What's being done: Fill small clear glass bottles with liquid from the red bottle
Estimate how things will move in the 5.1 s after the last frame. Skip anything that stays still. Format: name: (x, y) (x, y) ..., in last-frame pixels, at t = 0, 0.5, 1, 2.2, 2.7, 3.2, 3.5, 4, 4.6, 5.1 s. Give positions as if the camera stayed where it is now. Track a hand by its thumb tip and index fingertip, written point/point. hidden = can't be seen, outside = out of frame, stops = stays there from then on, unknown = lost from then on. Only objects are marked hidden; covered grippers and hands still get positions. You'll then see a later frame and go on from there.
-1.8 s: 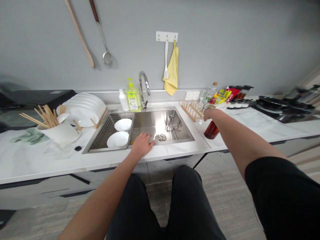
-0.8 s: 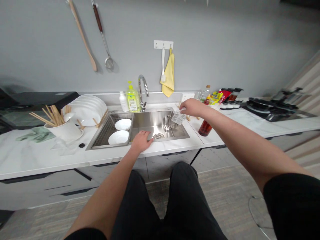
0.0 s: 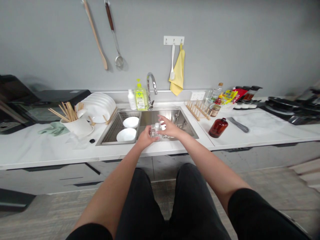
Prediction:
left hand: (159, 138)/(154, 129) (158, 138)/(156, 129) (160, 131)/(160, 129) (162, 135)/(157, 129) (162, 136)/(157, 129) (162, 136)/(158, 130) (162, 135)/(158, 128) (160, 132)/(158, 129) (161, 127)/(158, 125) (159, 126)/(156, 124)
right hand: (157, 134)/(155, 118) (158, 140)/(159, 131) stops

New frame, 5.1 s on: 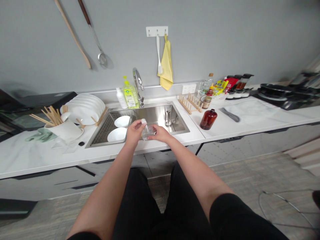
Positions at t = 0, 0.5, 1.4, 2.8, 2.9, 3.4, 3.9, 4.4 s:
white pump cap with tube: (144, 122) (142, 123) (140, 123) (142, 119) (142, 119) (142, 118) (139, 120) (121, 128)
left hand: (146, 123)/(144, 121) (145, 123)/(142, 121) (143, 123)/(140, 122) (146, 121)/(146, 119) (146, 121)/(146, 119) (146, 119)/(144, 118) (143, 121)/(142, 118) (122, 128)/(119, 126)

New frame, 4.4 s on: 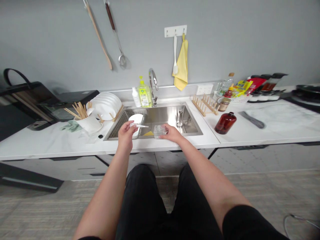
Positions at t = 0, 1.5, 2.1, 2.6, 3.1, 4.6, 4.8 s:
white pump cap with tube: (137, 125) (97, 145) stops
red bottle: (225, 123) (225, 123) (225, 123) (225, 123) (225, 123) (205, 130) (188, 133)
left hand: (136, 125)/(134, 123) (97, 147)/(94, 149) (100, 143)/(96, 143) (159, 138)/(155, 124) (159, 136)/(154, 127) stops
right hand: (158, 137)/(160, 129) (159, 137)/(161, 129) (159, 137)/(161, 129) (159, 137)/(161, 128) (168, 130)/(170, 122) (199, 136)/(204, 125) (184, 140)/(187, 128)

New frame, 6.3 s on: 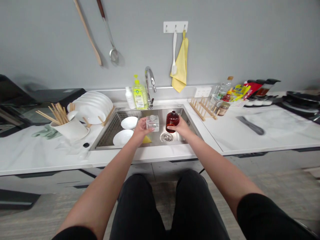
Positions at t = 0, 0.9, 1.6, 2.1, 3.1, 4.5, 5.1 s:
small clear glass bottle: (153, 123) (154, 114) stops
red bottle: (173, 121) (165, 120) (165, 121) stops
left hand: (155, 129)/(149, 120) (155, 119)/(153, 110) (155, 119)/(152, 110) (155, 119)/(152, 110) (154, 119)/(150, 109) stops
right hand: (167, 128)/(171, 117) (162, 128)/(162, 117) (163, 128)/(163, 119) (164, 129)/(163, 120) (164, 130)/(163, 122) stops

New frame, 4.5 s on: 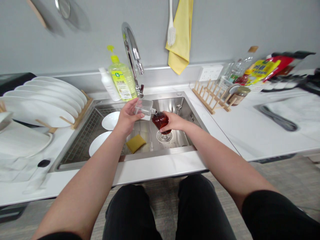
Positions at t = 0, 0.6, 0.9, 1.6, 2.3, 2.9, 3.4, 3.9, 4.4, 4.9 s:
small clear glass bottle: (143, 109) (144, 109) (144, 109) (144, 109) (144, 109) (146, 110) (145, 109) (147, 107) (151, 103) (154, 100)
left hand: (145, 117)/(138, 99) (145, 117)/(138, 99) (145, 117)/(138, 99) (146, 117)/(138, 98) (146, 118)/(139, 98) (149, 119)/(142, 97) (149, 119)/(142, 96) (150, 116)/(144, 92) (153, 111)/(152, 87) (156, 109)/(156, 85)
right hand: (160, 132)/(159, 120) (160, 132)/(159, 120) (160, 132)/(159, 120) (160, 133)/(159, 121) (160, 134)/(158, 122) (159, 137)/(156, 123) (158, 137)/(154, 121) (157, 136)/(154, 120) (157, 134)/(154, 116) (157, 132)/(155, 115)

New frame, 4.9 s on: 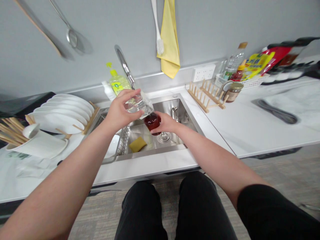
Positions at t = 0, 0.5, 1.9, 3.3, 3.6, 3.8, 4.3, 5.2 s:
small clear glass bottle: (142, 105) (144, 102) (143, 100) (130, 115) (130, 118) (130, 118) (132, 118) (143, 153)
red bottle: (153, 122) (154, 120) (155, 119) (151, 116) (202, 124) (231, 128) (230, 120) (241, 129)
left hand: (144, 112)/(142, 93) (146, 109)/(146, 88) (146, 107)/(141, 86) (130, 122)/(126, 113) (133, 125)/(129, 115) (135, 126)/(130, 116) (135, 126)/(131, 116) (147, 167)/(144, 147)
right hand: (150, 133)/(149, 118) (151, 131)/(149, 115) (151, 129)/(149, 112) (157, 125)/(163, 105) (199, 129)/(211, 111) (222, 131)/(235, 117) (220, 124)/(233, 112) (142, 165)/(146, 144)

